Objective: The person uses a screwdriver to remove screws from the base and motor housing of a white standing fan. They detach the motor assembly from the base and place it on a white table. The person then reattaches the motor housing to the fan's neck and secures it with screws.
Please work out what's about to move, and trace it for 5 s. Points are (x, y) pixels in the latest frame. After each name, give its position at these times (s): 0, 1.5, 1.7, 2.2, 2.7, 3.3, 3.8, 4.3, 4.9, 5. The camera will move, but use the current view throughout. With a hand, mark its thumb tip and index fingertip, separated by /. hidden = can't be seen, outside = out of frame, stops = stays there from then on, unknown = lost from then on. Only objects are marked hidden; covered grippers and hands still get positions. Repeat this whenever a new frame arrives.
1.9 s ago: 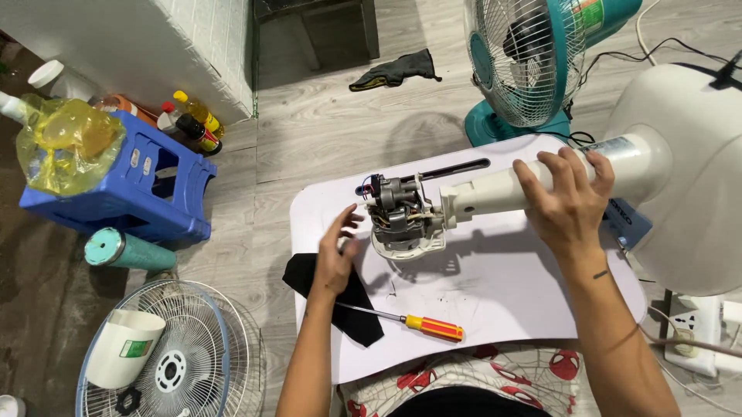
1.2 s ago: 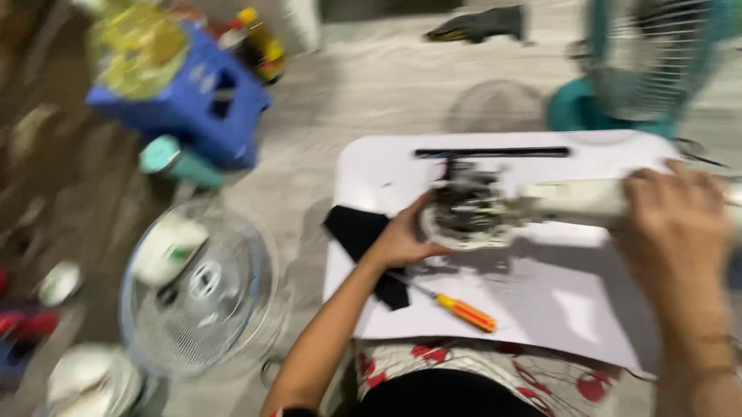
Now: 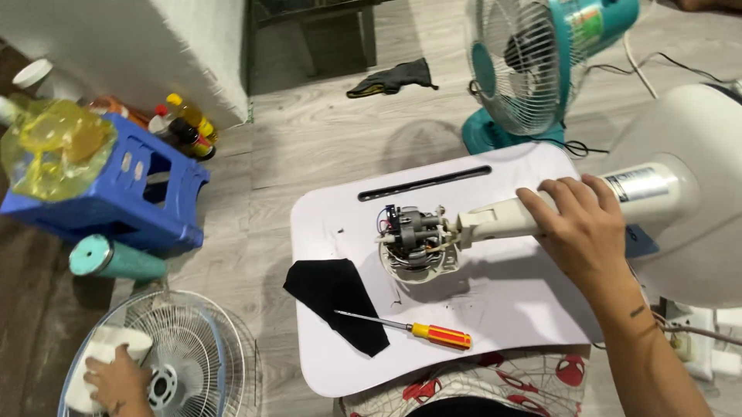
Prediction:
white vented motor cover: (107, 365) (502, 320) (524, 297) (517, 296) (517, 296) (524, 295) (412, 208) (409, 222) (404, 223) (404, 225)
left hand: (146, 368)/(123, 348) (460, 334)/(452, 324) (484, 313)/(474, 307) (397, 306)/(419, 277) (453, 322)/(445, 319) (513, 328)/(545, 276) (441, 291)/(350, 196) (425, 274)/(365, 204) (422, 279)/(361, 212) (423, 281)/(360, 214)
right hand: (540, 219)/(526, 186) (532, 206)/(523, 182) (531, 207)/(521, 184) (528, 209)/(521, 192) (528, 203)/(518, 191) (534, 204)/(521, 193) (535, 202)/(524, 194) (533, 204)/(521, 195) stops

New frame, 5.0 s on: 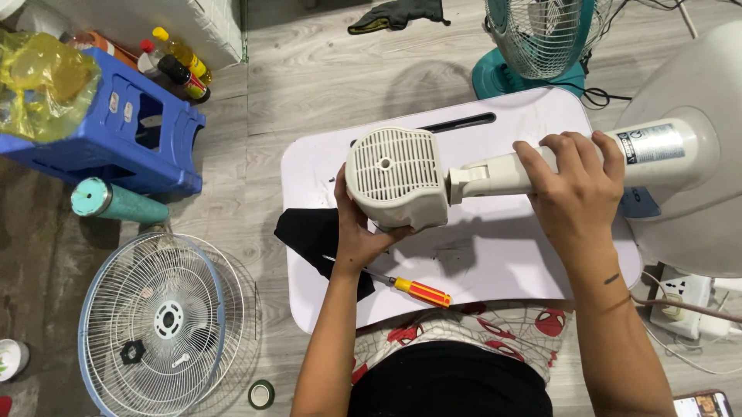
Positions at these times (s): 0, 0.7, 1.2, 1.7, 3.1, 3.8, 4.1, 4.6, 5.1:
left hand: (412, 238)/(349, 165) (411, 236)/(351, 165) (414, 236)/(352, 165) (411, 235)/(350, 163) (413, 245)/(357, 159) (328, 188)/(329, 165) (332, 180)/(333, 178) (406, 165)/(419, 119) (413, 174)/(414, 167)

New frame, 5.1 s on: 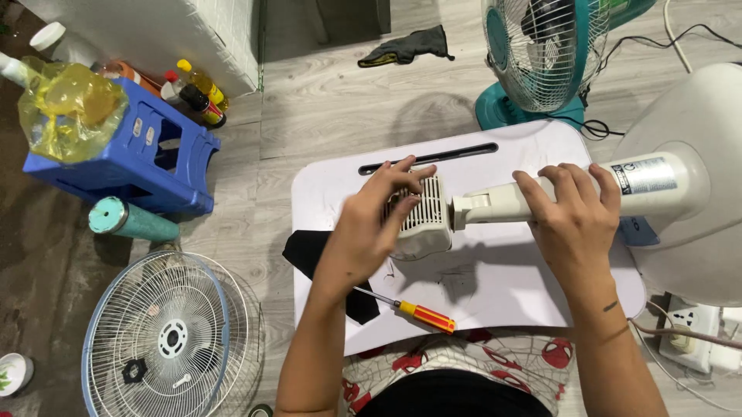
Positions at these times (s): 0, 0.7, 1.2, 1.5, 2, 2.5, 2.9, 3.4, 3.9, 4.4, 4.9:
white vented motor cover: (417, 215) (417, 215) (417, 215) (402, 211) (403, 206) (404, 204) (405, 208) (403, 210) (400, 212) (402, 215) (404, 217)
red and yellow screwdriver: (401, 306) (401, 306) (401, 306) (401, 306) (401, 306) (401, 306) (401, 306) (403, 306) (453, 339) (512, 330) (496, 119)
left hand: (419, 202)/(420, 196) (392, 214)/(396, 198) (396, 216)/(393, 204) (413, 268)/(369, 179) (416, 265)/(384, 185) (415, 261)/(394, 197) (416, 264)/(392, 197) (414, 267)/(388, 200) (413, 269)/(385, 196) (416, 269)/(390, 193) (422, 272)/(386, 197)
right hand: (533, 200)/(522, 169) (532, 199)/(522, 170) (532, 201)/(521, 168) (531, 200)/(522, 170) (533, 201)/(525, 165) (528, 208)/(518, 163) (504, 223)/(516, 179) (392, 321)/(390, 312) (449, 347)/(433, 325) (479, 359)/(453, 313) (461, 140)/(441, 169)

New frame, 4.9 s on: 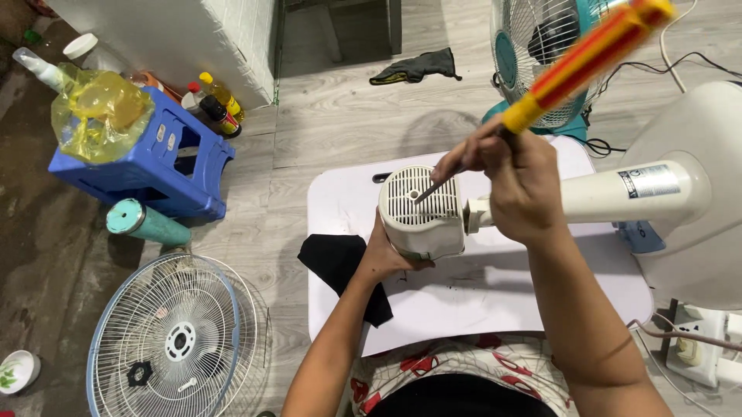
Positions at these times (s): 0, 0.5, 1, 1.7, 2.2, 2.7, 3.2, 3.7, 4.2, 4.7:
red and yellow screwdriver: (518, 117) (423, 119) (405, 116) (412, 117) (418, 124) (417, 121) (421, 111) (412, 128) (417, 118) (386, 132)
right hand: (488, 132)/(466, 161) (409, 144)/(413, 157) (397, 160)/(413, 142) (395, 163)/(417, 148) (407, 161)/(410, 154) (411, 166)/(412, 161) (404, 167)/(400, 158) (407, 181)/(398, 171) (409, 178)/(385, 164) (403, 182)/(390, 179)

